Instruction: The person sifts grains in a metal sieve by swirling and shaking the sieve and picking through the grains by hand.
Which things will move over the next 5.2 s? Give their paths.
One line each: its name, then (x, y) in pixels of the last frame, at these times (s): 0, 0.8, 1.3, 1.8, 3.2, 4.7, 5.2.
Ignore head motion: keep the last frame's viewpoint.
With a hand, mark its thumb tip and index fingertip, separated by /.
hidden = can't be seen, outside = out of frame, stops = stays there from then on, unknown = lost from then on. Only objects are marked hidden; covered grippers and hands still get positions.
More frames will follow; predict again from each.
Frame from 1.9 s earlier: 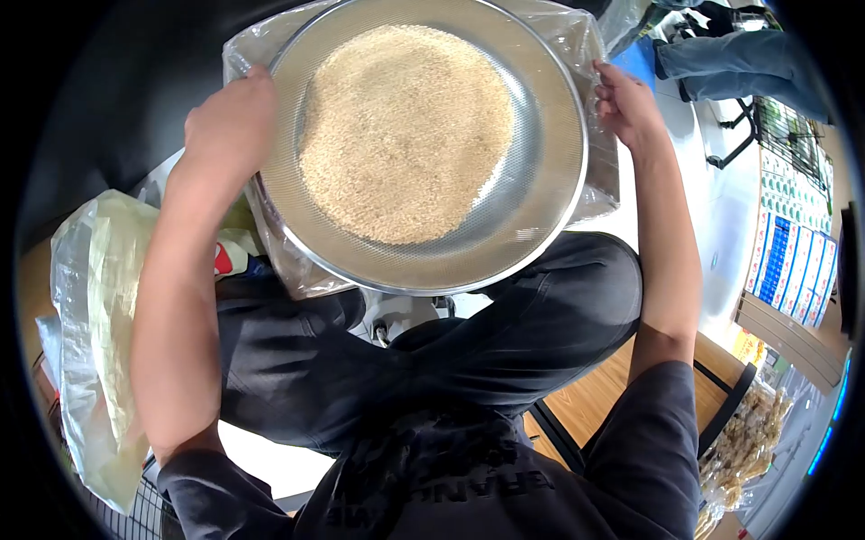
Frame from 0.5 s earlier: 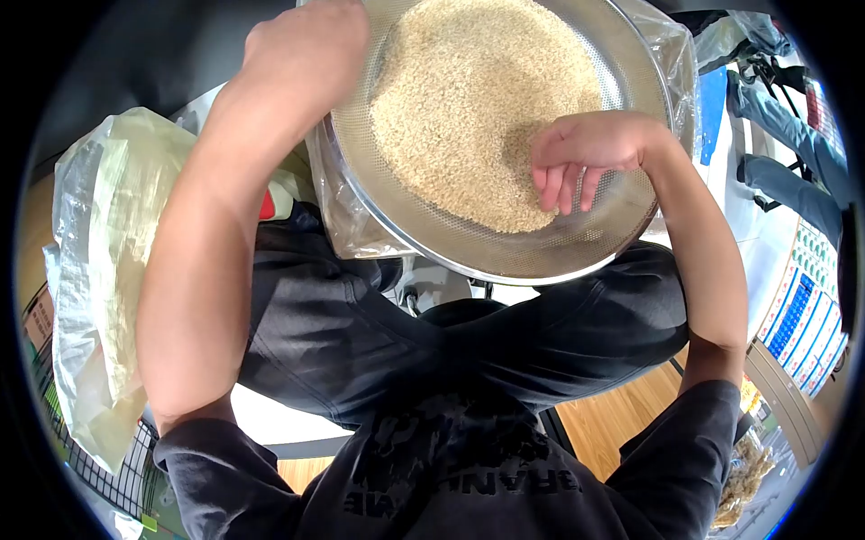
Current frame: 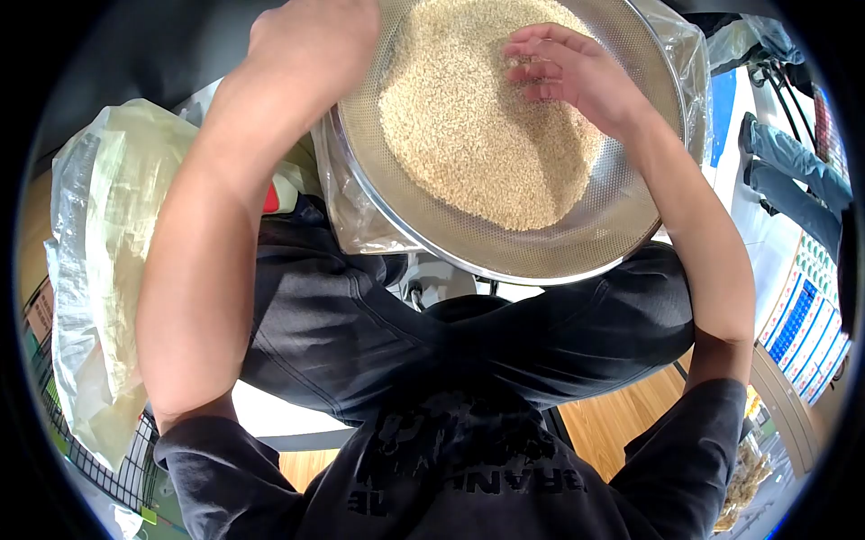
right hand: (530, 45)/(509, 49) (535, 40)/(508, 55) (523, 114)/(530, 147) (519, 117)/(537, 157) (490, 57)/(491, 99) (486, 35)/(457, 70) (471, 51)/(459, 94)

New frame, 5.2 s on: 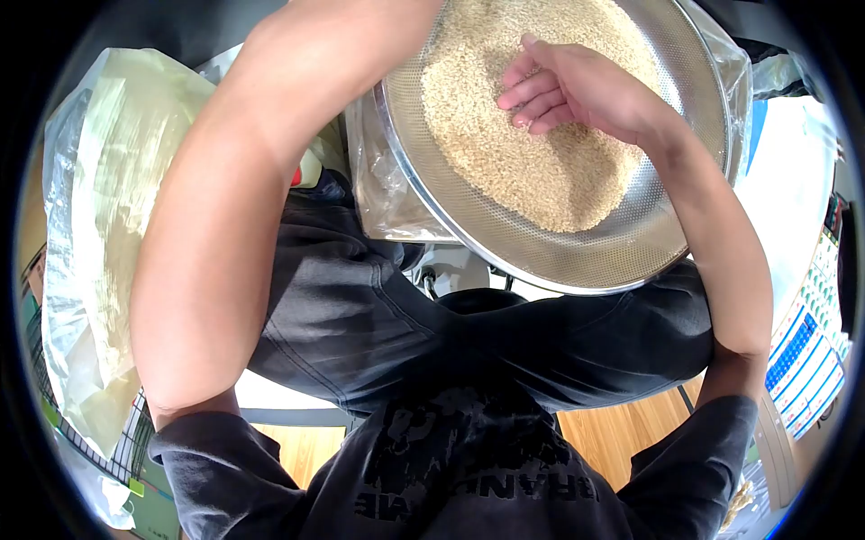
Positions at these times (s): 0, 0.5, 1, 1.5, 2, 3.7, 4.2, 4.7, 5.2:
round metal sieve with grains: (551, 117) (552, 119) (551, 118) (553, 118) (551, 118) (559, 131) (557, 132) (555, 134) (567, 111)
left hand: outside outside outside outside outside (393, 10)/outside unknown
right hand: (529, 37)/(509, 80) (531, 38)/(511, 87) (554, 36)/(544, 80) (576, 54)/(578, 105) (610, 80)/(625, 117) (622, 163)/(618, 152) unknown

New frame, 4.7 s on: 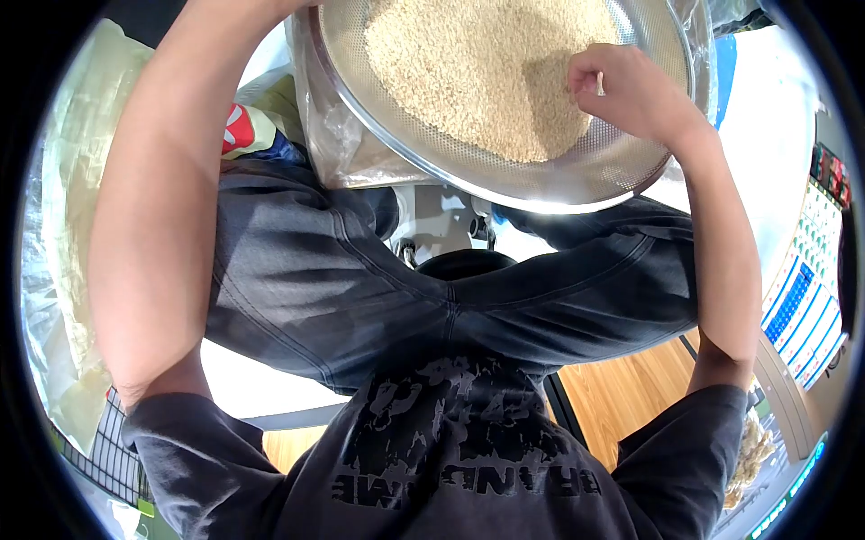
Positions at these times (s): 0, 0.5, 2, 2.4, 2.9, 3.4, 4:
round metal sieve with grains: (500, 58) (510, 36) (516, 35) (515, 38) (502, 45) stops
right hand: (588, 88)/(585, 81) (612, 66)/(611, 72) outside (684, 34)/(692, 34) outside outside outside

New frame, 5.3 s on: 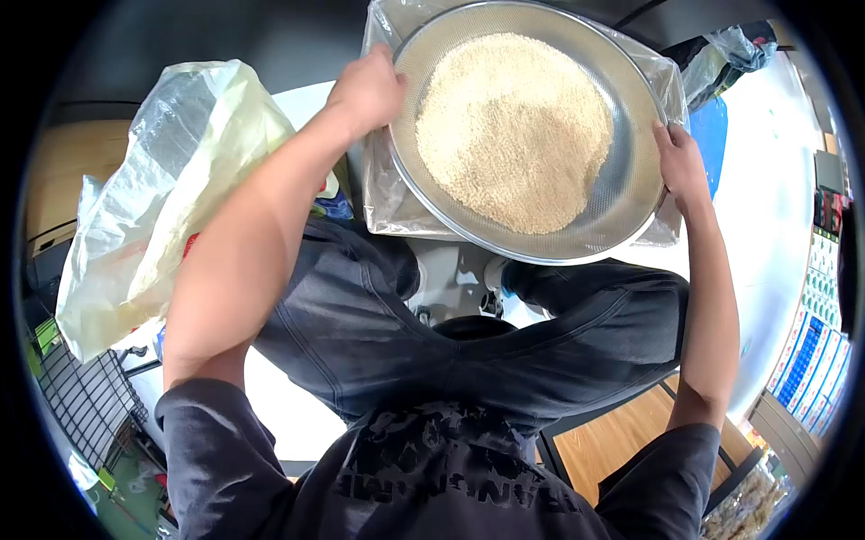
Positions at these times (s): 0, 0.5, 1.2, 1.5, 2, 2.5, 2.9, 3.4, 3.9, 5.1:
round metal sieve with grains: (527, 132) (524, 135) (512, 145) (508, 146) (510, 145) (507, 142) (523, 133) (532, 133) (530, 136) (507, 114)
left hand: (398, 77)/(382, 63) (405, 75)/(386, 67) (398, 73)/(382, 68) (400, 72)/(383, 69) (399, 74)/(380, 71) (400, 73)/(386, 68) (407, 75)/(388, 63) (405, 74)/(388, 59) (407, 76)/(387, 64) (341, 31)/(332, 32)
right hand: (654, 119)/(657, 141) (650, 119)/(657, 145) (487, 125)/(485, 119) (481, 130)/(479, 123) (482, 130)/(481, 123) (482, 131)/(485, 132) (564, 96)/(547, 102) (692, 109)/(684, 107) (694, 105)/(694, 119) (671, 80)/(659, 99)

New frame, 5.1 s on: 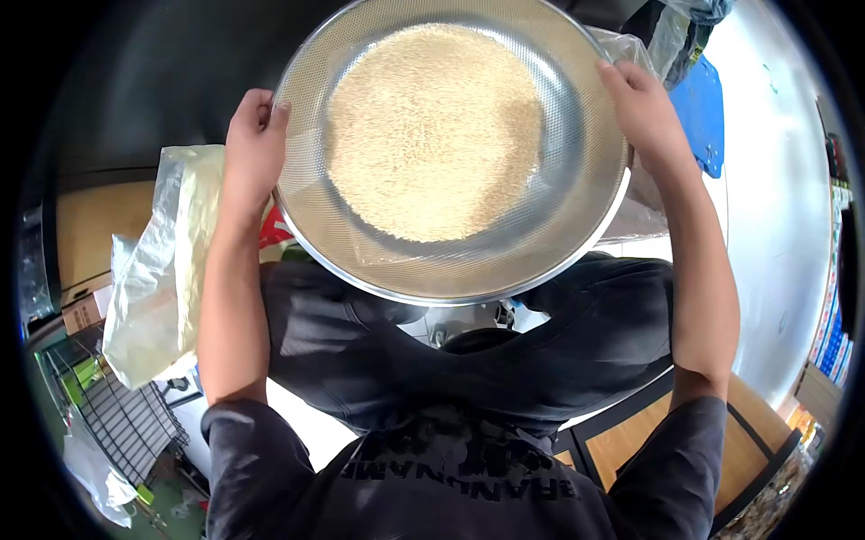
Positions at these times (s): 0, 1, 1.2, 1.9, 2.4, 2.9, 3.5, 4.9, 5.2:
round metal sieve with grains: (449, 140) (460, 143) (456, 139) (446, 144) (451, 141) (451, 141) (430, 138) (455, 142) (456, 144)
left hand: (298, 101)/(293, 102) (315, 104)/(307, 101) (318, 102)/(308, 101) (308, 96)/(304, 98) (308, 97)/(302, 98) (311, 97)/(304, 98) (286, 112)/(283, 112) (319, 115)/(311, 112) (315, 114)/(309, 113)
right hand: (609, 60)/(606, 82) (608, 71)/(616, 101) (602, 77)/(610, 104) (585, 80)/(595, 106) (595, 75)/(604, 99) (596, 77)/(610, 103) (629, 69)/(642, 101) (613, 78)/(625, 105) (604, 78)/(620, 104)

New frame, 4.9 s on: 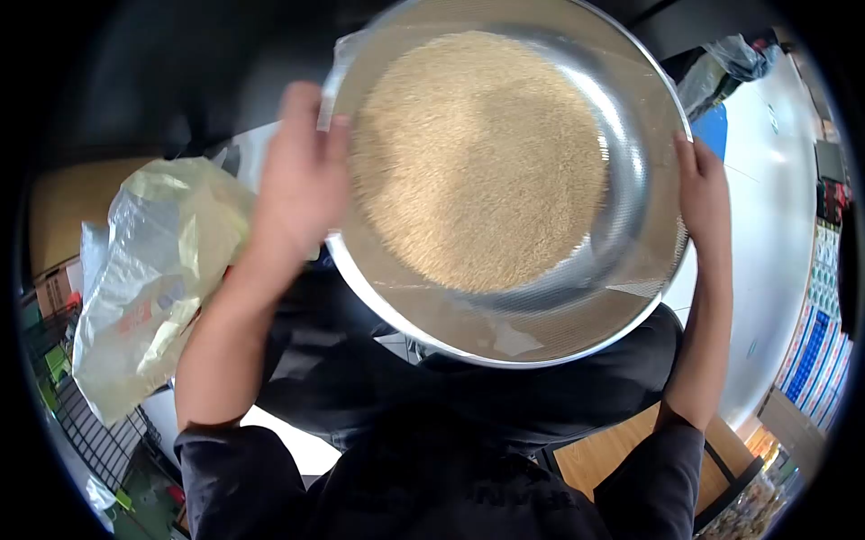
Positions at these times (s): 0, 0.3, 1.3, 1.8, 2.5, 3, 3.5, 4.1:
round metal sieve with grains: (503, 175) (504, 177) (489, 178) (482, 161) (472, 140) (505, 160) (546, 169) (549, 178)
left hand: (341, 113)/(330, 108) (334, 111)/(325, 106) (291, 76)/(293, 60) unknown
right hand: (672, 133)/(671, 159) (663, 132)/(667, 157) (662, 126)/(659, 130) unknown

